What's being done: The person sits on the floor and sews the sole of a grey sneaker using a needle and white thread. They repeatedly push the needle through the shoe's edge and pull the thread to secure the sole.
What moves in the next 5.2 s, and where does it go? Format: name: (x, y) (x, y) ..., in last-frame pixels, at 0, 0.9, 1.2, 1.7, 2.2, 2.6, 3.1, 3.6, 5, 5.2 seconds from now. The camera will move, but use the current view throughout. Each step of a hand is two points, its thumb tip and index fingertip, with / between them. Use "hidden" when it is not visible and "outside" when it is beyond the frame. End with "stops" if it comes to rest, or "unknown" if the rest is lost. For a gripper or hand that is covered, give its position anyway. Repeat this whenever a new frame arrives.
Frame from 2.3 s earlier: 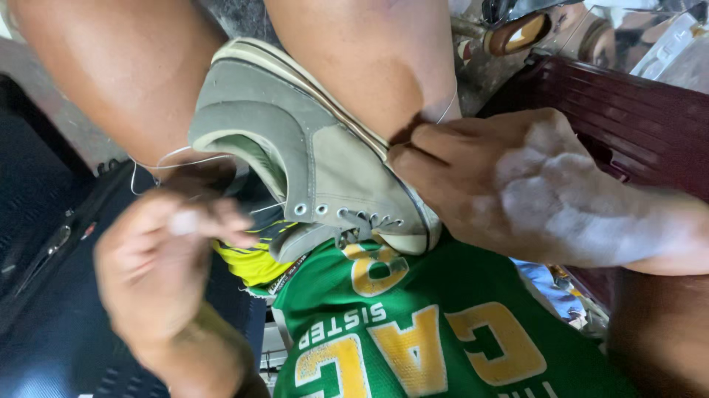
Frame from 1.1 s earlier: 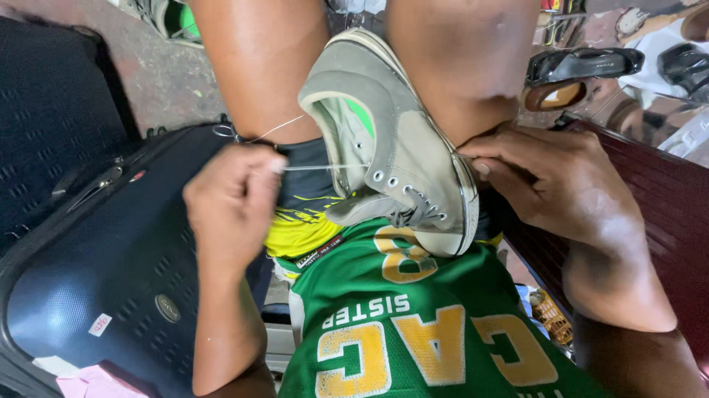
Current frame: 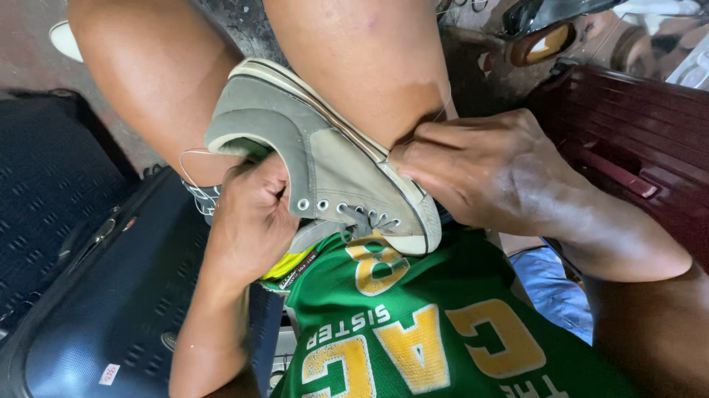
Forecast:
grey canvas sneaker: (327, 160) (303, 179) (306, 175) (329, 153) (370, 183) (366, 182) (369, 185) (332, 175) (318, 168) (318, 169)
sewing awl needle with wooden handle: hidden hidden hidden hidden hidden (490, 196) hidden hidden (417, 168) hidden
white thread: (191, 164) (421, 116) (395, 128) (410, 149) (370, 178) (464, 124) (427, 100) (402, 128) (239, 165) (397, 167)
left hand: (309, 174)/(315, 168) (300, 204)/(312, 179) (299, 199)/(306, 170) (391, 212)/(372, 178) (333, 176)/(338, 138) (379, 202)/(388, 129) (400, 212)/(346, 107) (414, 206)/(367, 74) (228, 202)/(227, 190) (314, 210)/(297, 174)
right hand: (409, 169)/(402, 155) (406, 187)/(423, 169) (402, 183)/(446, 155) (448, 164)/(502, 157) (413, 217)/(408, 163) (458, 224)/(446, 212) unknown

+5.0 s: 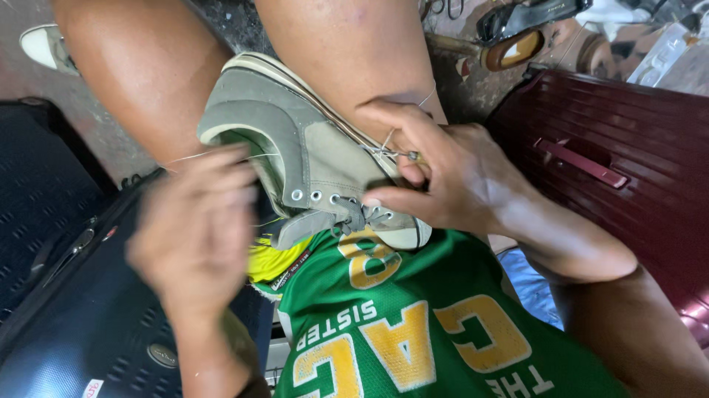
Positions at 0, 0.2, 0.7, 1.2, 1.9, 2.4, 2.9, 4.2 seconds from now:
grey canvas sneaker: (316, 155) (315, 156) (313, 151) (303, 148) (327, 157) (294, 129) (290, 126) (279, 126)
sewing awl needle with wooden handle: (408, 156) hidden hidden hidden (512, 59) (382, 162) (369, 164) (361, 148)
white thread: (238, 157) (389, 157) (391, 161) (199, 155) (423, 136) (409, 118) (409, 118) (188, 168)
left hand: (229, 191)/(229, 179) (312, 199)/(294, 165) (292, 187)/(267, 191) (323, 198)/(306, 146) (331, 166)/(327, 138) (304, 173)/(313, 157) (299, 174)/(310, 156) (87, 199)/(85, 189)
right hand: (381, 199)/(379, 113) (401, 206)/(394, 98) (401, 177)/(412, 158) (342, 143)/(363, 156) (502, 91)/(460, 97) (407, 177)/(388, 154) (402, 178)/(375, 153) (384, 155)/(369, 143)

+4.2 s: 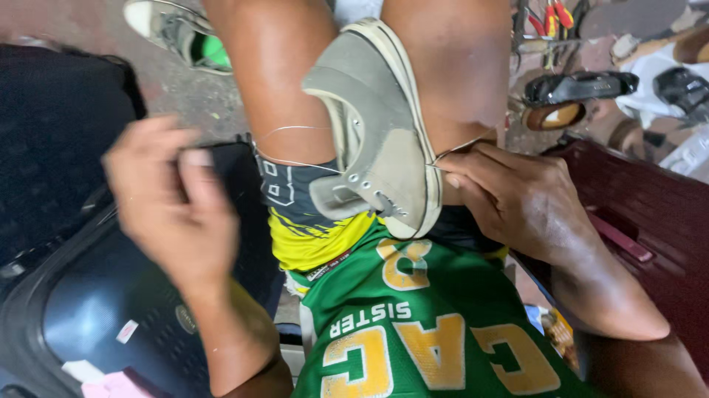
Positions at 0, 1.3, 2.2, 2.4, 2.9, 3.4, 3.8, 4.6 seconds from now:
grey canvas sneaker: (377, 133) (389, 131) (383, 131) (382, 127) (409, 122) (404, 111) (397, 112) (382, 110)
sewing awl needle with wooden handle: (439, 166) hidden hidden hidden hidden hidden (534, 201) hidden
white thread: (294, 149) (444, 151) (460, 143) (458, 144) (443, 158) (462, 142) (460, 191) (452, 140)
left hand: (215, 154)/(217, 146) (379, 168)/(390, 157) (385, 182)/(391, 169) (383, 180)/(393, 169) (402, 178)/(392, 164) (442, 170)/(444, 155) (441, 191)/(459, 128) (457, 206)/(451, 97)
right hand: (457, 176)/(448, 163) (460, 183)/(455, 164) (448, 175)/(459, 169) (439, 179)/(488, 178) (489, 175)/(533, 186) (457, 205)/(466, 163) (481, 203)/(487, 196) (675, 109)/(665, 105)

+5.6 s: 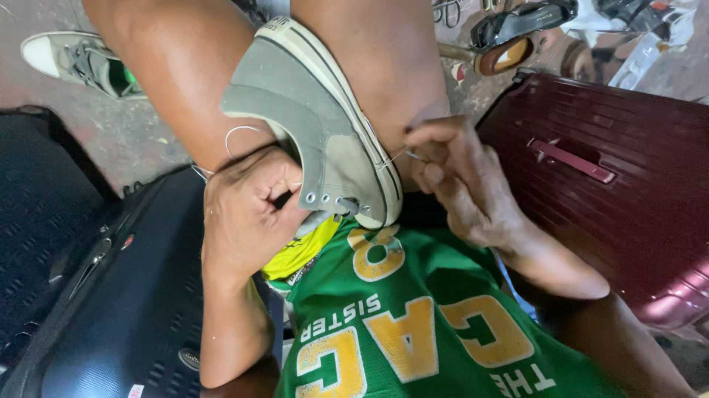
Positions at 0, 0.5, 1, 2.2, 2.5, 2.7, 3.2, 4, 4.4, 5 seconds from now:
grey canvas sneaker: (321, 127) (321, 135) (311, 136) (309, 141) (306, 134) (304, 136) (301, 135) (300, 136) (301, 134) (301, 123)
sewing awl needle with wooden handle: (419, 158) (410, 164) (402, 170) (452, 127) (470, 112) (406, 130) (432, 96) (368, 169) (368, 169) (373, 163)
white thread: (393, 158) (406, 142) (264, 166) (383, 170) (200, 102) (199, 103) (198, 104) (414, 125) stops
left hand: (311, 186)/(297, 186) (303, 181)/(281, 187) (242, 166)/(208, 208) (286, 189)/(270, 192) (302, 197)/(296, 172) (315, 206)/(300, 179) (300, 192)/(297, 178) (314, 180)/(317, 168) (319, 180)/(320, 171) (331, 171)/(332, 160)
right hand: (423, 166)/(420, 138) (423, 186)/(421, 176) (360, 183)/(386, 136) (399, 177)/(415, 167) (437, 147)/(432, 163) (398, 146)/(405, 170) (425, 113)/(417, 139) (394, 176)/(374, 158) (396, 181)/(374, 160) (378, 178)/(378, 166)

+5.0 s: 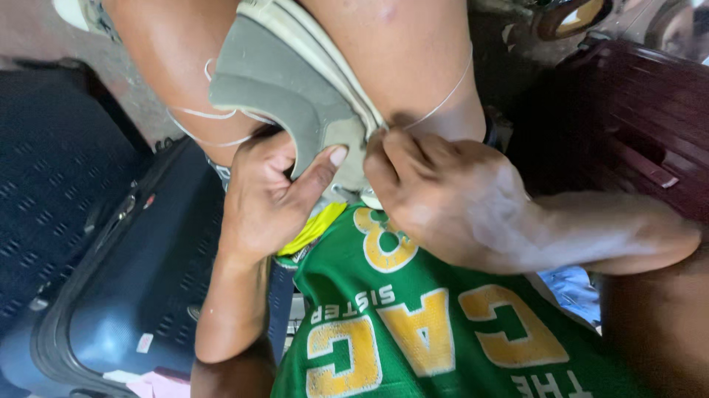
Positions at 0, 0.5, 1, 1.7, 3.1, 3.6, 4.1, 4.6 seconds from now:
grey canvas sneaker: (305, 99) (315, 114) (317, 112) (317, 112) (304, 95) (313, 92) (296, 81) (294, 78)
sewing awl needle with wooden handle: (386, 151) (391, 147) (390, 146) hidden hidden (497, 168) hidden hidden
white thread: (438, 107) (182, 179) (276, 170) (201, 144) (414, 135) (419, 175) (441, 71) (407, 66)
left hand: (337, 156)/(339, 143) (101, 169)/(116, 171) (259, 165)/(260, 166) (336, 163)/(337, 148) (395, 170)/(395, 149) (367, 178)/(382, 124) (419, 191)/(357, 67) (424, 184)/(360, 45)
right hand: (392, 167)/(393, 152) (416, 161)/(398, 138) (410, 154)/(397, 139) (398, 160)/(388, 140) (428, 169)/(472, 153) (438, 184)/(446, 176) unknown

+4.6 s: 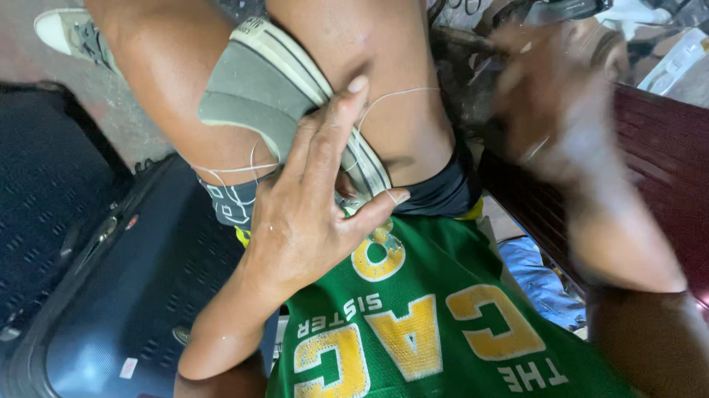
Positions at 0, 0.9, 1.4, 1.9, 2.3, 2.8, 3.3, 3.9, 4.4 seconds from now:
grey canvas sneaker: (288, 111) (302, 123) (307, 129) (305, 126) (302, 121) (296, 128) (301, 126) (302, 124) (299, 119)
sewing awl needle with wooden handle: hidden (395, 157) (412, 163) (441, 124) (476, 78) (428, 100) (531, 78) (371, 151) (366, 151)
white thread: (382, 99) (226, 159) (380, 152) (380, 159) (404, 171) (378, 159) (411, 98) (408, 117) (408, 117)
left hand: (400, 199)/(345, 86) (163, 157)/(149, 210) (295, 172)/(284, 157) (277, 159)/(250, 191) (295, 169)/(285, 163) (276, 173)/(256, 189) (160, 159)/(159, 163) (325, 159)/(320, 143) (322, 163)/(321, 151)
right hand: (473, 99)/(460, 62) (347, 176)/(357, 120) (397, 208)/(391, 109) (386, 171)/(404, 154) (444, 118)/(440, 145) (394, 116)/(414, 144) (595, 31)/(516, 39) (397, 161)/(377, 144) (398, 162)/(373, 144)

